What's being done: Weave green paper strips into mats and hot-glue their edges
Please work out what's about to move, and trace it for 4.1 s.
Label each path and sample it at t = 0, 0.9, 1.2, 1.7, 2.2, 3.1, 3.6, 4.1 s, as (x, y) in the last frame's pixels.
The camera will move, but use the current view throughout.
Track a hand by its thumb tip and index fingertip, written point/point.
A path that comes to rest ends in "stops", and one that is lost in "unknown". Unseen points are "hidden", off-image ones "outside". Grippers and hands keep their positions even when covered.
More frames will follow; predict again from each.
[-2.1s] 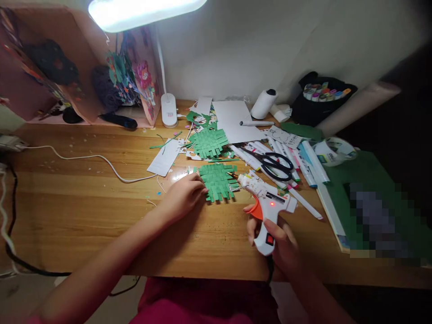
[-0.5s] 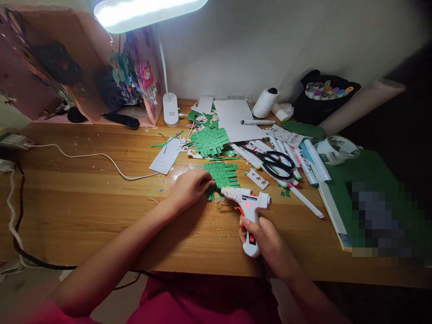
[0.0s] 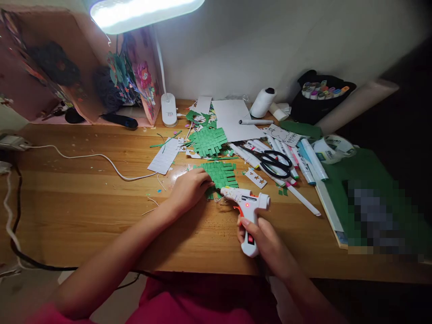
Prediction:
white hot glue gun with orange trigger: (248, 209) (280, 207) (277, 211) (259, 217) (254, 212) (254, 209) (265, 214) (282, 214)
left hand: (213, 183)/(209, 186) (217, 190)/(213, 190) (224, 197)/(219, 188) (219, 181)/(217, 183) (219, 181)/(216, 183) (220, 183)/(218, 184) (220, 183)/(218, 186) (223, 186)/(221, 190)
right hand: (240, 217)/(239, 232) (268, 214)/(256, 216) (266, 217)/(259, 232) (252, 225)/(246, 228) (248, 220)/(245, 228) (246, 215)/(246, 229) (255, 221)/(249, 227) (269, 219)/(255, 215)

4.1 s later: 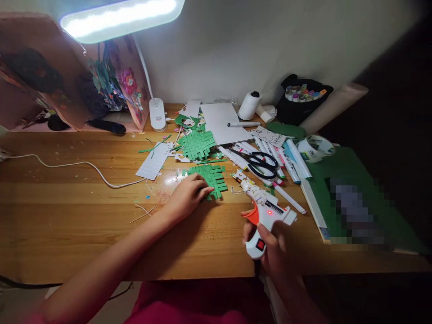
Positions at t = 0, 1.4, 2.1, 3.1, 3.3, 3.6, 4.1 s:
white hot glue gun with orange trigger: (267, 215) (248, 215) (250, 211) (265, 211) (263, 212) (260, 210) (248, 200)
left hand: (212, 189)/(210, 193) (214, 182)/(214, 185) (215, 185)/(215, 187) (220, 222)/(220, 195) (220, 235)/(221, 196) (221, 236)/(221, 200) (223, 228)/(223, 195)
right hand: (254, 221)/(243, 217) (245, 221)/(238, 229) (246, 218)/(243, 228) (257, 216)/(250, 218) (256, 216)/(252, 221) (253, 214)/(248, 217) (244, 200)/(238, 205)

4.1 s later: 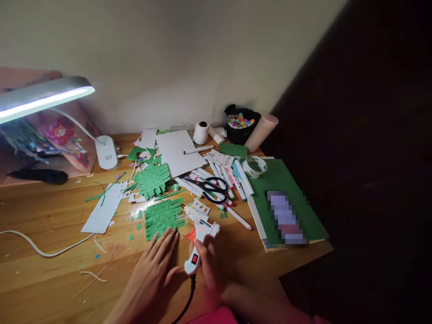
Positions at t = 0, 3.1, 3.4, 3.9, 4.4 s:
left hand: (183, 269)/(180, 235) (176, 263)/(183, 239) (174, 261)/(181, 237) (175, 261)/(182, 239) (179, 254)/(179, 239)
right hand: (196, 239)/(193, 243) (199, 246)/(201, 255) (198, 246)/(199, 252) stops

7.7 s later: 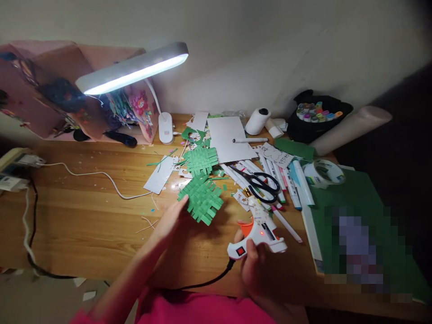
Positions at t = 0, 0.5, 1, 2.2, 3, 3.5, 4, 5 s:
white hot glue gun with orange trigger: (259, 235) hidden hidden (236, 246) (237, 248) (247, 253) (251, 253) (243, 248)
woven green paper mat: (202, 198) (213, 200) (214, 200) (216, 198) stops
left hand: (191, 195)/(197, 202) (211, 211)/(208, 203) (207, 218)/(205, 201) (212, 204)/(210, 206) (214, 208)/(211, 209) (214, 211)/(213, 212) (221, 220)/(216, 209) (221, 207)/(217, 208)

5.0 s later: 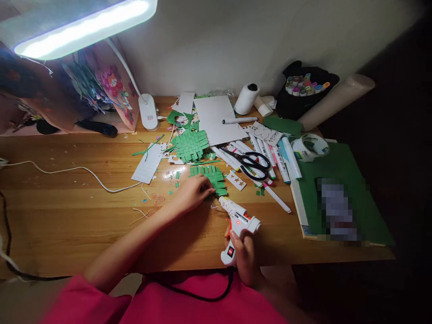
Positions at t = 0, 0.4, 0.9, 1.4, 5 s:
white hot glue gun with orange trigger: (238, 225) (238, 225) (249, 230) (244, 232) hidden
woven green paper mat: (209, 181) (208, 181) (208, 181) (207, 183) (200, 203)
left hand: (214, 190)/(211, 191) (213, 191)/(211, 192) (214, 194)/(213, 196) (203, 206)/(202, 194) (205, 192)/(210, 186)
right hand: (231, 231)/(226, 237) (231, 231)/(227, 234) (240, 236)/(232, 234) (233, 240)/(229, 248) unknown

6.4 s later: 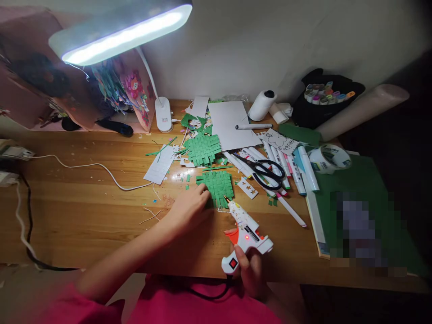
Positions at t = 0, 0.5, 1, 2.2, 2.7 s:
white hot glue gun with orange trigger: (245, 238) (242, 237) (233, 228) (252, 230) hidden
left hand: (209, 207)/(207, 201) (206, 193)/(205, 198) (209, 188)/(206, 192) (211, 206)/(210, 203) (220, 204)/(217, 201)
right hand: (234, 243)/(228, 249) (229, 242)/(224, 245) (227, 236)/(221, 239) (242, 236)/(237, 238) unknown

